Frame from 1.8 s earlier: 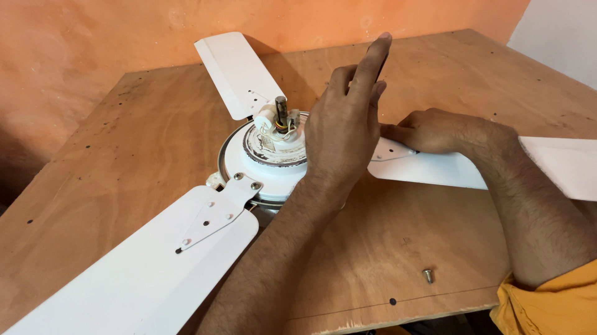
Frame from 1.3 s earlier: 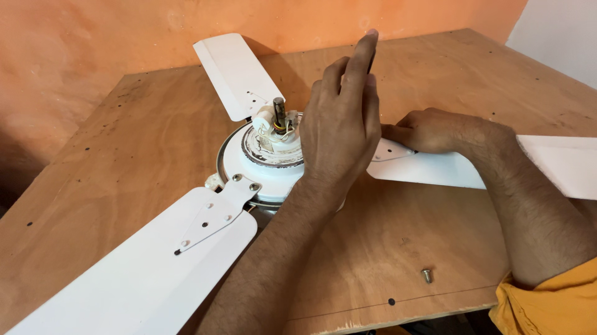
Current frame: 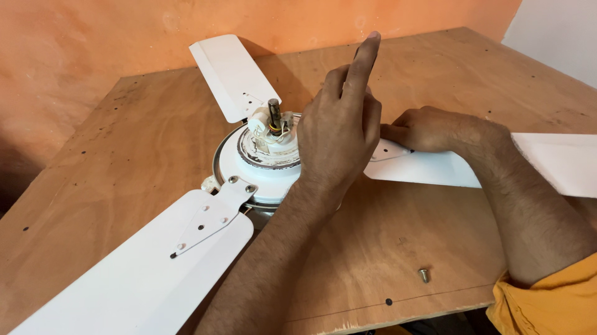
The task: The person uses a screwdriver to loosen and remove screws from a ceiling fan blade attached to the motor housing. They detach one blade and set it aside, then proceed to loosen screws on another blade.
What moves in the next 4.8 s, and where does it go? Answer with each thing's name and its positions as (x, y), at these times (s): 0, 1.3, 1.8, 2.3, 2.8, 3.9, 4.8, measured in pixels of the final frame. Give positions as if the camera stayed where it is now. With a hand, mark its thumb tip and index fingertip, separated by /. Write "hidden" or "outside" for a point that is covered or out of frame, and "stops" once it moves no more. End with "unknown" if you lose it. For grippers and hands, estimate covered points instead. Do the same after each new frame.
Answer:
black-handled screwdriver: (357, 56) (360, 67) (361, 65) (348, 53) (343, 52) (367, 63) (364, 60)
left hand: (364, 96)/(368, 39) (363, 85)/(359, 38) (357, 94)/(357, 35) (365, 86)/(367, 40) (357, 93)/(359, 35) (367, 85)/(363, 39) (361, 81)/(358, 33)
right hand: (378, 127)/(393, 141) (370, 126)/(394, 133) (372, 122)/(396, 140) (375, 119)/(412, 150) (383, 107)/(416, 141) (380, 114)/(413, 142) (381, 114)/(409, 140)

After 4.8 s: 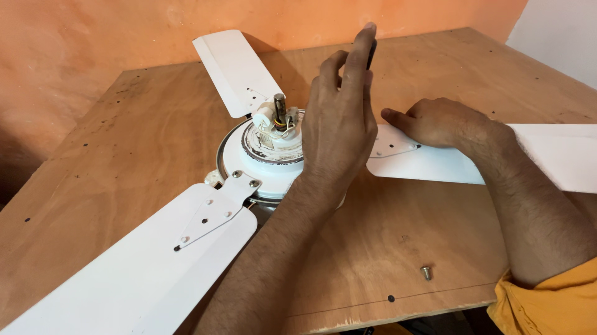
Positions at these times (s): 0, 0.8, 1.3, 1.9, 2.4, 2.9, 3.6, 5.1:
black-handled screwdriver: (371, 55) (359, 44) (356, 49) (356, 47) (358, 50) (370, 61) (356, 52) (347, 56)
left hand: (367, 77)/(366, 27) (366, 83)/(370, 34) (364, 85)/(373, 28) (375, 79)/(371, 33) (376, 81)/(375, 36) (375, 79)/(372, 32) (376, 82)/(377, 33) (356, 97)/(364, 31)

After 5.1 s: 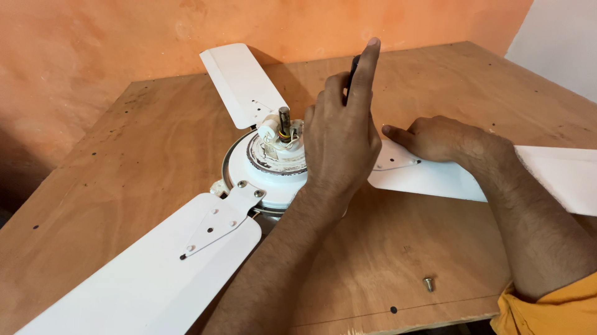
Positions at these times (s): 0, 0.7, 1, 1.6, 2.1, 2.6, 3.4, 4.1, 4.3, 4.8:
black-handled screwdriver: (354, 69) (366, 75) (366, 63) (368, 64) (368, 64) (360, 62) (360, 63) (361, 59) (365, 59) (370, 61)
left hand: (362, 108)/(370, 46) (374, 102)/(388, 52) (382, 93)/(383, 46) (381, 96)/(386, 45) (373, 103)/(384, 46) (374, 95)/(379, 46) (374, 95)/(379, 46) (374, 94)/(374, 42) (378, 95)/(380, 45) (380, 95)/(388, 47)

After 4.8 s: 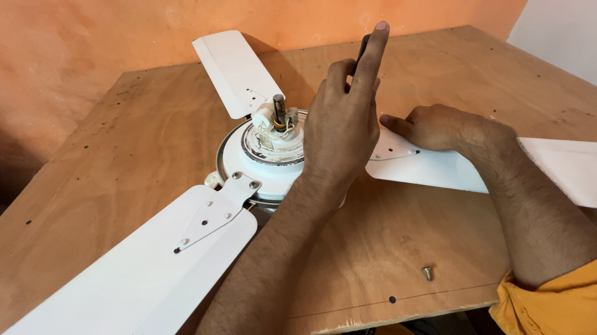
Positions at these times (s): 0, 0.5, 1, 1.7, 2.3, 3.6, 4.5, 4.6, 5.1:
left hand: (374, 84)/(381, 32) (375, 84)/(379, 32) (376, 84)/(383, 32) (379, 87)/(380, 35) (379, 82)/(377, 32) (375, 85)/(378, 32) (352, 90)/(373, 28) (355, 87)/(374, 29) (382, 80)/(379, 31)

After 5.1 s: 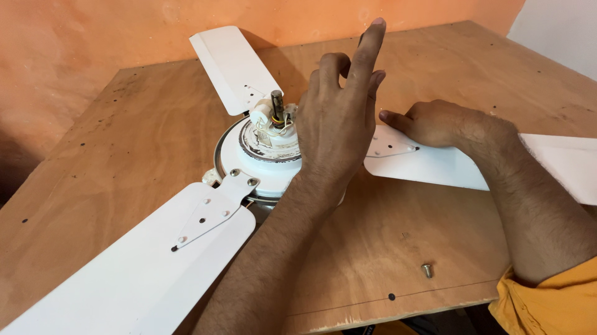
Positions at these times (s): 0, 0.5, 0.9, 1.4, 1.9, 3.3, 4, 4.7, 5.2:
black-handled screwdriver: (360, 42) (382, 58) (375, 52) (359, 43) (358, 44) (367, 54) (353, 41) (357, 42) (357, 43)
left hand: (380, 77)/(377, 27) (386, 82)/(383, 31) (373, 78)/(372, 27) (374, 79)/(376, 25) (371, 79)/(375, 27) (367, 80)/(360, 19) (374, 78)/(368, 24) (375, 79)/(371, 26) (375, 78)/(372, 27)

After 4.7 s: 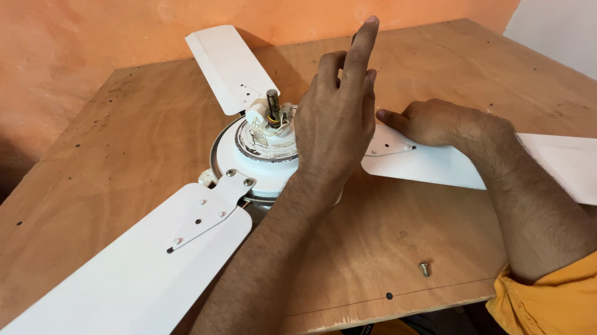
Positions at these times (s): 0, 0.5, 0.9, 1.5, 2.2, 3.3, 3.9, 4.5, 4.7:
left hand: (372, 78)/(368, 24) (372, 77)/(369, 25) (372, 78)/(370, 26) (372, 79)/(372, 25) (364, 90)/(366, 21) stops

